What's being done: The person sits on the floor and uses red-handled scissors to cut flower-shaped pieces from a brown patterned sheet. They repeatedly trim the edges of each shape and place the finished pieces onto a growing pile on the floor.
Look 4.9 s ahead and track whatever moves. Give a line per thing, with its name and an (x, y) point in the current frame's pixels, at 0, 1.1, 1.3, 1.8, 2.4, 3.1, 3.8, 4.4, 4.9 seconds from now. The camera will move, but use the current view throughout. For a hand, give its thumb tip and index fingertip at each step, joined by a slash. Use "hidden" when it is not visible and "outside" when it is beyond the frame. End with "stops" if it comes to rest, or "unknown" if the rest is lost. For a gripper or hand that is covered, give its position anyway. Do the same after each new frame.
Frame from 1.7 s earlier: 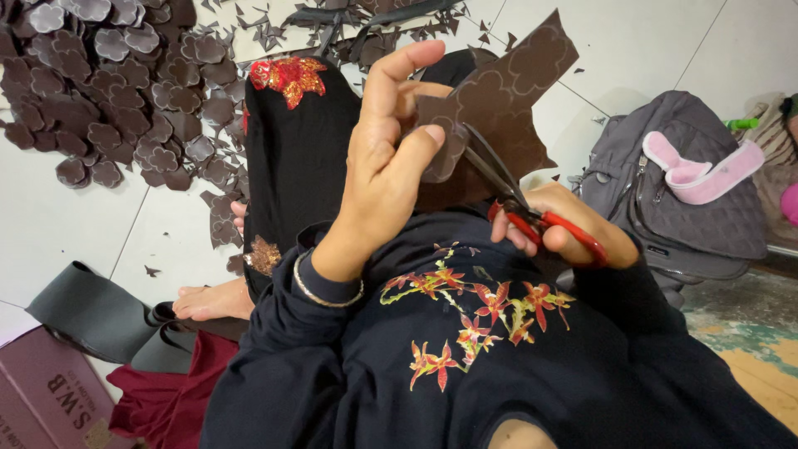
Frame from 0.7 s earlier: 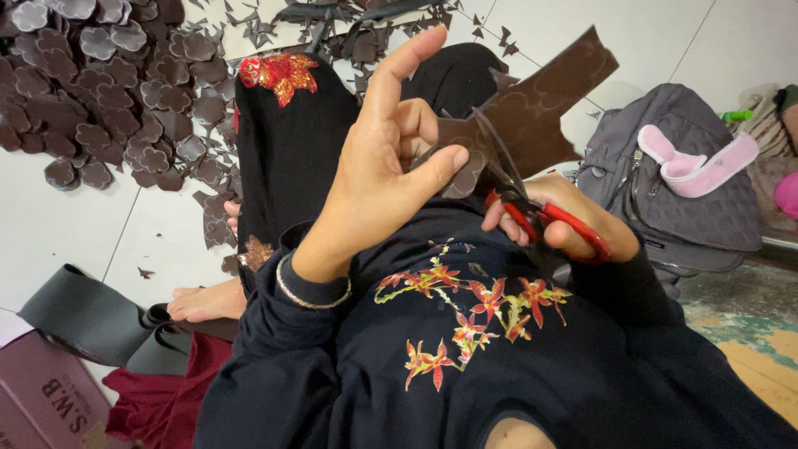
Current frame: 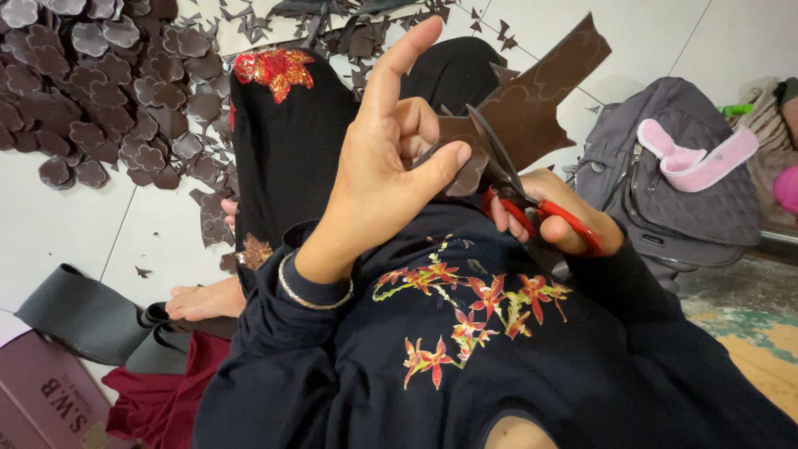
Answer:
red-handled scissors: (517, 193) (516, 192) (516, 189) (513, 183) (519, 166) (507, 178) (516, 182) (509, 180) (514, 152)
brown patterned sheet: (530, 106) (511, 97) (508, 92) (502, 87) (391, 74) stops
brown flower cutout: hidden hidden hidden hidden (442, 117) (458, 132) (455, 132) (450, 125) (434, 111)
left hand: (462, 151)/(417, 35) (460, 150)/(421, 41) (461, 146)/(422, 43) (460, 145)/(440, 75) (448, 133)/(438, 69) (473, 144)/(439, 65) (465, 148)/(411, 40) (451, 147)/(401, 46) (460, 122)/(457, 102)
right hand: (563, 228)/(509, 228) (553, 226)/(519, 226) (547, 223)/(517, 224) (547, 217)/(510, 222) (527, 219)/(481, 174) (534, 225)/(474, 187) (548, 226)/(514, 208) (534, 224)/(510, 211) (530, 210)/(478, 171)

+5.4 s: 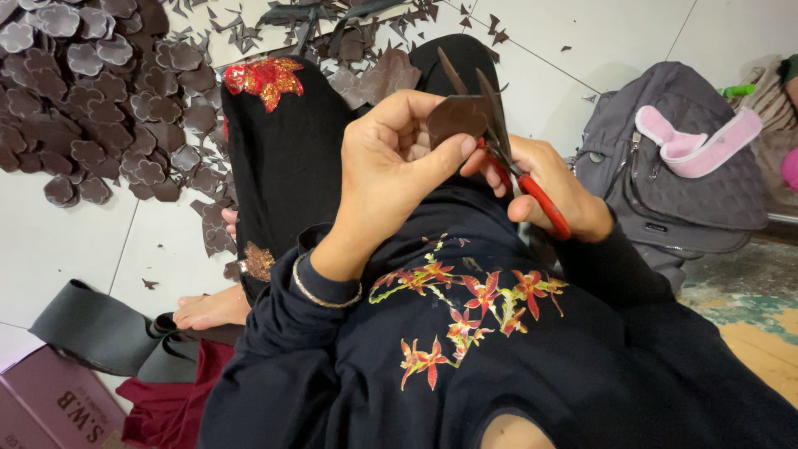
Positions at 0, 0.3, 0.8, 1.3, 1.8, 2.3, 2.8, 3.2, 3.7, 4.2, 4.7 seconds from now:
red-handled scissors: (507, 160) (507, 166) (508, 170) (505, 169) (505, 146) (525, 97) (498, 73) (482, 76) (474, 114) (469, 138) (466, 140)
brown flower cutout: (458, 120) (460, 122) (455, 125) (452, 124) (449, 114) (463, 111) (451, 97) (437, 100) (420, 74) (426, 84) (428, 88)
left hand: (462, 139)/(458, 114) (465, 141)/(462, 121) (463, 136)/(456, 130) (462, 130)/(450, 135) (460, 120)/(453, 115) (464, 122)/(459, 122) (429, 91)/(437, 92) (419, 104)/(426, 84) (421, 97)/(416, 78) (433, 97)/(422, 96) (436, 101)/(423, 100)
right hand: (524, 215)/(474, 172) (536, 216)/(479, 184) (538, 221)/(497, 194) (533, 217)/(504, 198) (528, 203)/(477, 172) (479, 121)/(491, 116) (464, 102)/(468, 87) (451, 104)/(455, 92) (472, 136)/(445, 126) (467, 173)/(436, 144) (478, 175)/(438, 147)

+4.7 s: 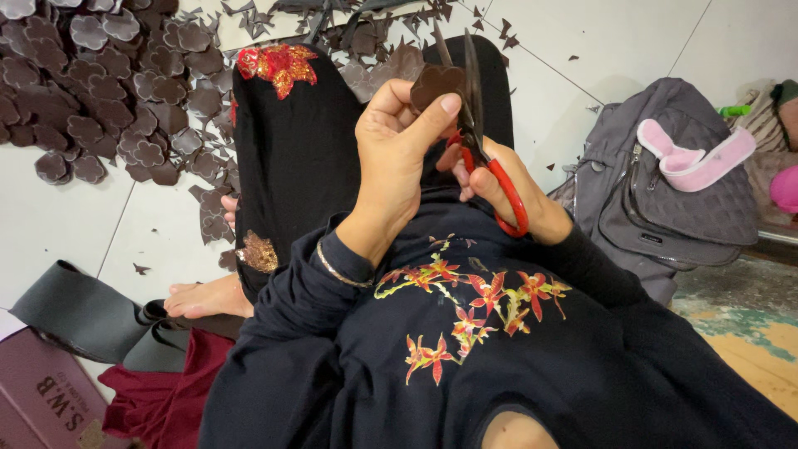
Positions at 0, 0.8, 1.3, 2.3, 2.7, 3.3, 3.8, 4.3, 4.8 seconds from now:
red-handled scissors: (473, 141) (471, 145) (472, 144) (533, 111) (528, 108) (559, 80) (575, 74) (508, 149) (457, 139)
brown patterned sheet: (384, 69) (384, 69) (384, 69) (384, 69) (392, 69) (475, 56) (475, 81) (413, 36) (427, 42)
brown flower cutout: (439, 87) (439, 91) (435, 91) (132, 22) hidden hidden hidden hidden hidden
left hand: (447, 100)/(433, 99) (447, 100)/(433, 110) (444, 100)/(429, 107) (153, 3)/(129, 13) (429, 89)/(418, 39) (484, 146)/(478, 135) (427, 102)/(435, 97) (389, 62)/(398, 64) (411, 75)/(396, 29)
right hand: (484, 177)/(443, 147) (486, 170)/(458, 182) (485, 167)/(463, 188) (540, 126)/(491, 140) (526, 121)/(496, 134) (513, 109)/(506, 70) (532, 99)/(540, 78) (503, 169)/(496, 170) (454, 155)/(450, 172)

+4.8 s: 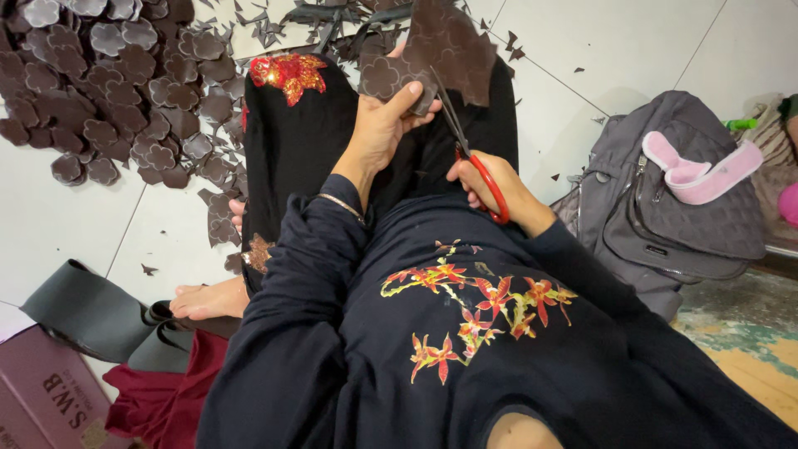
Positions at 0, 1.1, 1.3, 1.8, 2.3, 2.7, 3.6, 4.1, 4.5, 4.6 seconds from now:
red-handled scissors: (463, 147) (461, 129) (461, 127) (462, 123) (482, 119) (459, 141) (460, 141) (462, 141) (466, 138) (470, 137)
brown patterned sheet: (434, 52) (449, 48) (447, 47) (445, 44) (435, 34) (416, 33) (423, 38) (422, 41) (422, 41) (433, 42)
left hand: (419, 85)/(405, 39) (430, 93)/(420, 51) (430, 94)/(422, 52) (422, 90)/(412, 45) (409, 70)/(410, 38) (415, 73)/(405, 32) (423, 81)/(414, 39) (423, 82)/(415, 40) (426, 87)/(421, 43) (429, 91)/(423, 44)
right hand: (459, 163)/(455, 180) (466, 139)/(440, 158) (462, 138)/(441, 154) (462, 139)/(445, 152) (473, 135)/(465, 150) (456, 159)/(449, 171) (467, 159)/(464, 177) (467, 157)/(471, 177) stops

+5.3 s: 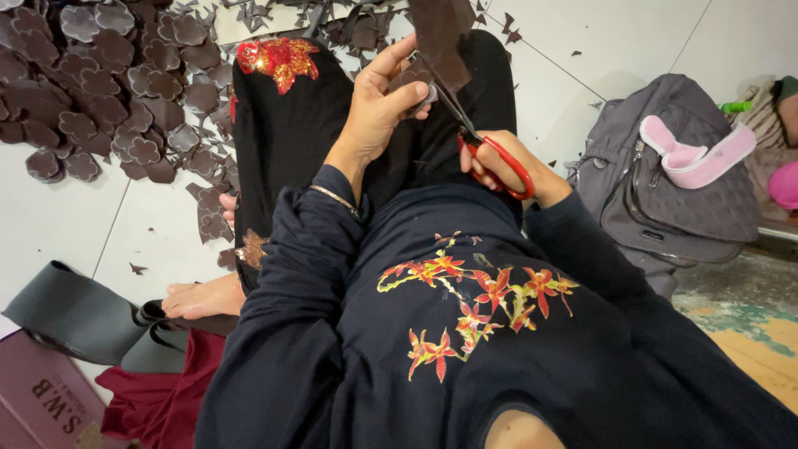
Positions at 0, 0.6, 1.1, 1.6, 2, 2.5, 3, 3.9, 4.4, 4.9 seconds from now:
red-handled scissors: (470, 132) (464, 135) (466, 134) (472, 135) (484, 127) (466, 131) (472, 137) (483, 150) (495, 144) (496, 153)
brown patterned sheet: (441, 31) (456, 32) (457, 34) (453, 35) (462, 18) stops
brown flower cutout: hidden hidden hidden (415, 96) (420, 80) (427, 83) (433, 88) (443, 101) (452, 93) (460, 104)
left hand: (427, 86)/(424, 33) (430, 94)/(427, 39) (429, 92)/(427, 39) (425, 94)/(428, 41) (427, 94)/(424, 53) (434, 97)/(425, 67) (440, 101)/(426, 71) (454, 116)/(436, 83) (451, 108)/(448, 102) (458, 116)/(455, 112)
right hand: (487, 149)/(473, 169) (483, 152)/(463, 171) (479, 152)/(473, 171) (487, 153)/(488, 174) (481, 146)/(474, 156) (462, 150)/(450, 158) (479, 164)/(453, 163) (506, 193)/(475, 186) (518, 195)/(467, 164) (524, 201)/(465, 172)

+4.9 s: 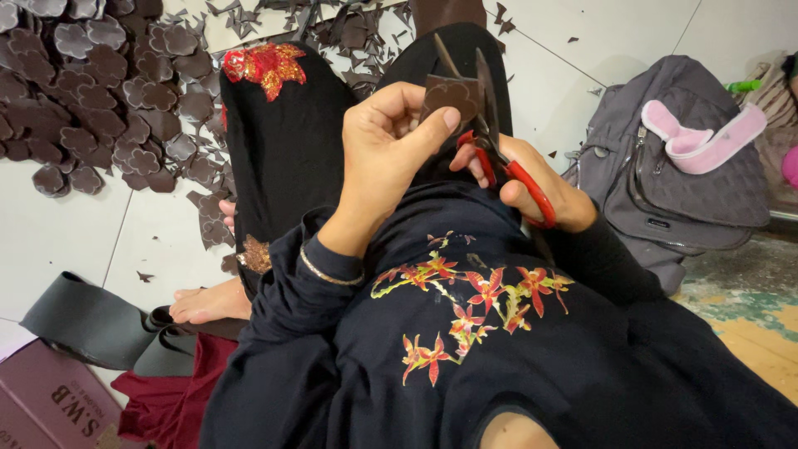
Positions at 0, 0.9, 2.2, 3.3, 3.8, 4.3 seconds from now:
brown flower cutout: (451, 100) (446, 105) (448, 107) (446, 106) (440, 118) (436, 122)
left hand: (450, 112)/(447, 108) (449, 114)/(446, 115) (450, 115)/(448, 115) (451, 121)/(448, 123) stops
right hand: (519, 196)/(462, 167) (527, 199)/(476, 183) (523, 196)/(491, 195) (526, 197)/(475, 179) (529, 203)/(496, 190) (534, 201)/(512, 190)

